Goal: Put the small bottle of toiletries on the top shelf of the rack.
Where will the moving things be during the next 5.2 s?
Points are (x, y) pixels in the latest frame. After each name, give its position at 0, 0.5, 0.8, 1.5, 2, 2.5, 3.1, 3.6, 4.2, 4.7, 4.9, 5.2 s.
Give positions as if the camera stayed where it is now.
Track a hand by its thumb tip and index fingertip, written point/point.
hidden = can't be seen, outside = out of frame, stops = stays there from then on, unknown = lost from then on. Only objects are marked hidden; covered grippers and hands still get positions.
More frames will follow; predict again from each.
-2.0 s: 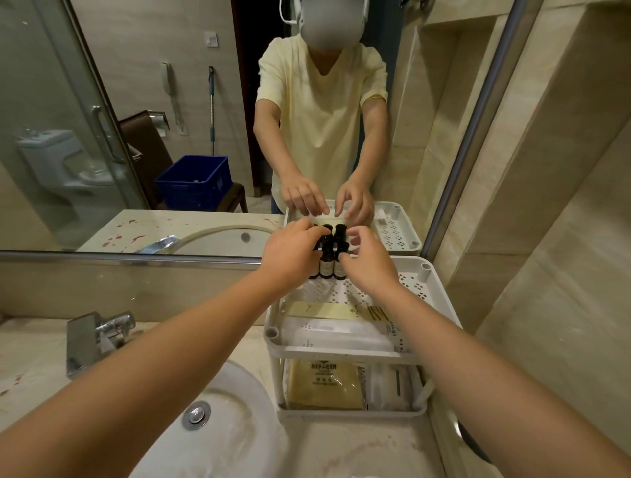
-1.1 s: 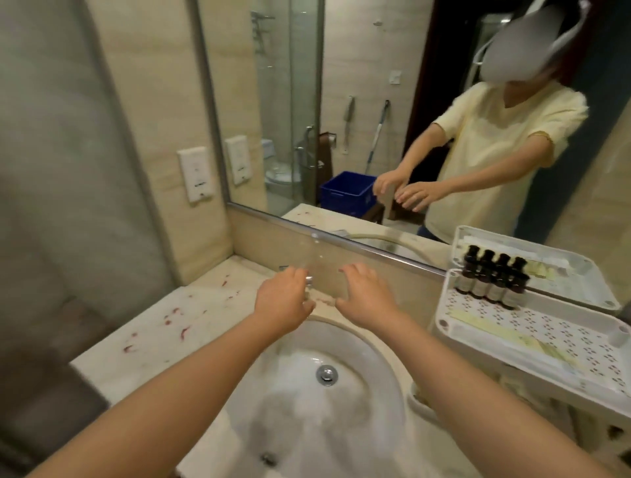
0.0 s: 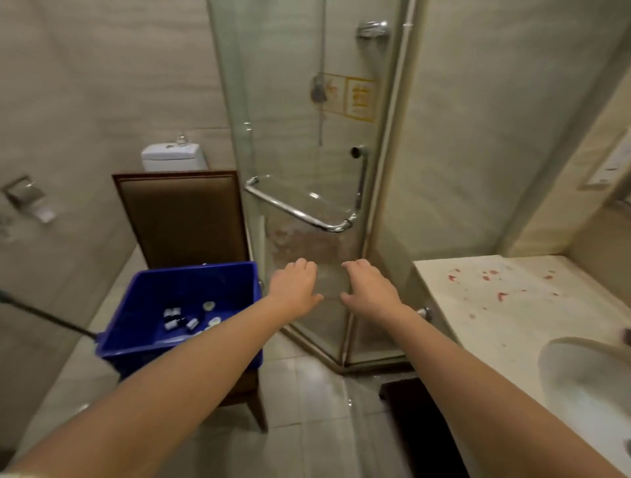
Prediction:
small dark bottle with white label: (174, 324) (174, 324) (174, 324) (174, 324) (174, 324) (181, 321) (184, 325) (180, 319) (166, 300) (168, 290) (194, 282) (259, 292)
small dark bottle with white label: (192, 323) (192, 323) (192, 323) (192, 323) (192, 323) (194, 322) (198, 322) (192, 311) (187, 294) (199, 290) (226, 290) (287, 306)
left hand: (325, 291)/(316, 266) (197, 308)/(182, 286) (159, 312)/(144, 294) (157, 289)/(149, 281) (170, 310)/(164, 304) (177, 322)/(176, 316) (182, 325)/(177, 324) (180, 317)/(176, 317) (166, 295)/(165, 290) (170, 279)/(173, 276) (199, 272)/(199, 270) (267, 280)/(271, 279)
right hand: (341, 292)/(343, 263) (219, 304)/(217, 277) (191, 298)/(187, 274) (186, 279)/(183, 269) (196, 304)/(194, 300) (200, 318)/(195, 316) (199, 318)/(200, 318) (188, 310)/(191, 309) (178, 290)/(183, 294) (190, 277)/(193, 284) (227, 276)/(221, 281) (284, 293)/(287, 290)

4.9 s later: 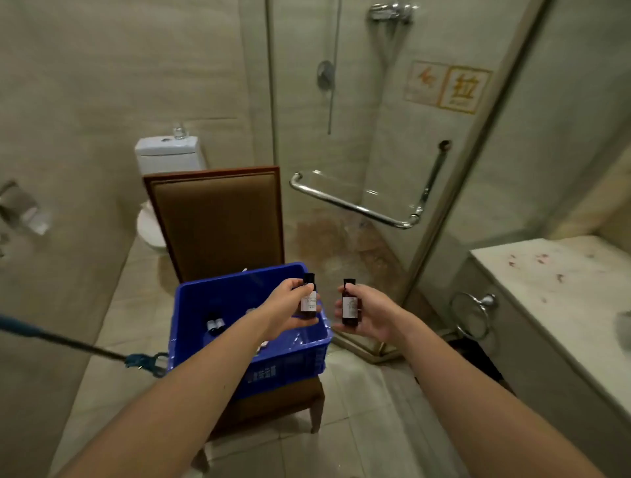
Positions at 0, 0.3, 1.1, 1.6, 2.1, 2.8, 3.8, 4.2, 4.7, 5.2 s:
small dark bottle with white label: (309, 298) (393, 302) outside outside outside outside outside outside outside outside
small dark bottle with white label: (350, 303) (433, 314) outside outside outside hidden hidden outside outside outside
left hand: (313, 286)/(310, 284) (398, 288)/(393, 286) outside outside outside outside outside outside outside outside
right hand: (345, 288)/(338, 293) (419, 300)/(417, 297) outside outside outside outside outside outside outside outside

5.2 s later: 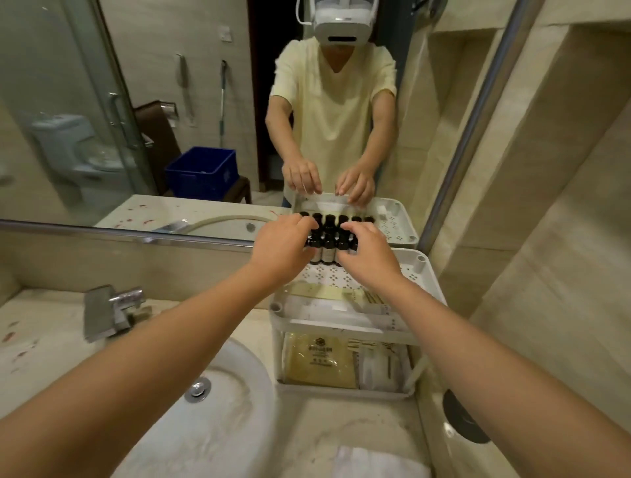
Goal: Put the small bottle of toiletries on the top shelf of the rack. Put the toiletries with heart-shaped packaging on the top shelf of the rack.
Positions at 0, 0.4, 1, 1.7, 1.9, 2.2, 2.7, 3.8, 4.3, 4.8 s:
left hand: (316, 243)/(315, 219) (210, 285)/(193, 253) outside unknown
right hand: (341, 248)/(342, 222) (229, 281)/(230, 244) outside unknown

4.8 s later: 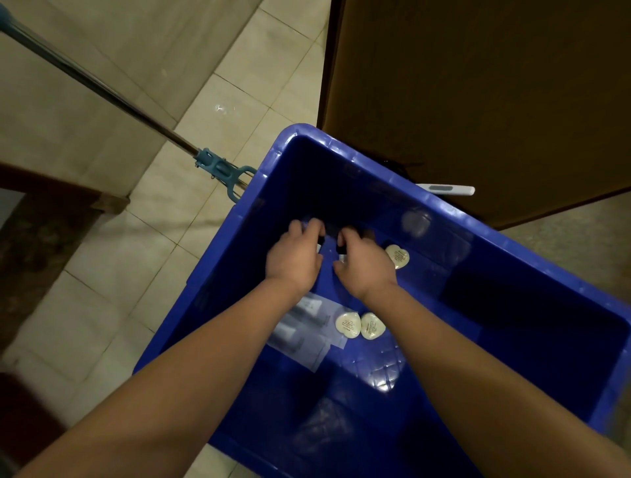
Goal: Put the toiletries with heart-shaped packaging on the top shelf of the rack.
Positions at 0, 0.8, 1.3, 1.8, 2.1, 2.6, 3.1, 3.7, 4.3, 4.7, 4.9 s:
small dark bottle with white label: (319, 243) (321, 329) outside outside hidden hidden hidden hidden hidden hidden hidden
small dark bottle with white label: (342, 250) (355, 347) outside outside hidden hidden hidden hidden hidden hidden hidden
left hand: (318, 252)/(317, 231) (319, 320)/(331, 325) (348, 431)/(352, 468) unknown
right hand: (340, 258)/(341, 242) (352, 345)/(349, 339) outside unknown

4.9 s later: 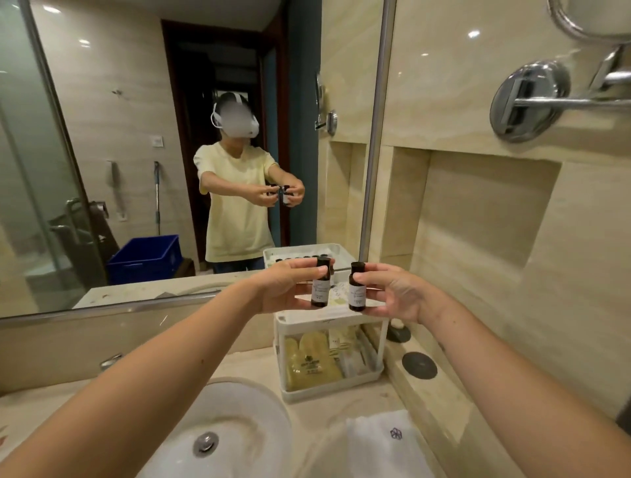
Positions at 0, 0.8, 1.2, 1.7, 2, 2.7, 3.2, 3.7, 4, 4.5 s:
small dark bottle with white label: (320, 284) (356, 245) (350, 250) (344, 259) (342, 260) (334, 261) (334, 261) hidden hidden hidden
small dark bottle with white label: (357, 288) (369, 245) (361, 250) (352, 253) (350, 254) (341, 259) (341, 259) hidden hidden hidden
left hand: (328, 273)/(336, 268) (349, 254)/(348, 248) (345, 258)/(342, 253) (341, 263)/(343, 259) (338, 261)/(336, 255) (315, 264)/(311, 249) (251, 297)/(237, 279) (126, 386)/(97, 374) outside unknown
right hand: (350, 285)/(350, 270) (355, 260)/(355, 251) (352, 265)/(351, 257) (346, 270)/(345, 261) (346, 269)/(343, 260) (332, 266)/(328, 249) (261, 295)/(252, 275) (144, 381)/(125, 361) outside/(5, 471) outside

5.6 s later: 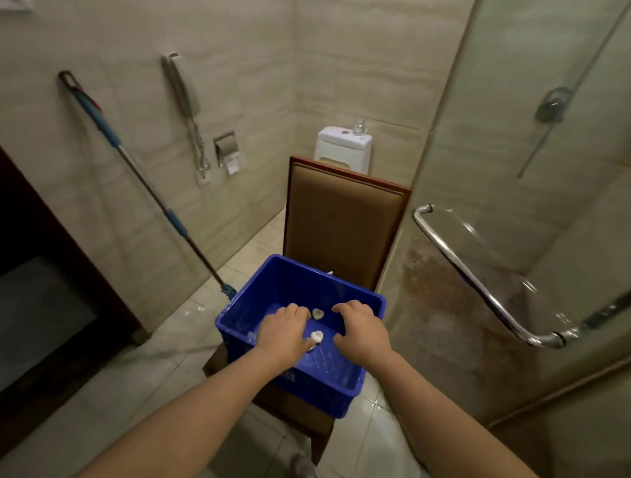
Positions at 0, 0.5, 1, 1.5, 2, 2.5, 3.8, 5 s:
white heart-shaped toiletry package: (297, 342) (297, 342) (297, 342) (297, 342) (299, 343) (297, 326) (312, 321) hidden
white heart-shaped toiletry package: (308, 342) (308, 342) (308, 342) (308, 342) (307, 343) (312, 333) (345, 341) hidden
left hand: (317, 334)/(310, 309) (299, 327)/(294, 313) (299, 334)/(293, 320) (298, 347)/(297, 334) (298, 347)/(297, 336) (300, 325)/(295, 325) (322, 334)/(321, 319) unknown
right hand: (336, 331)/(333, 304) (327, 323)/(321, 305) (322, 334)/(318, 322) (311, 346)/(304, 335) (312, 345)/(306, 337) (311, 332)/(307, 328) (327, 350)/(349, 335) unknown

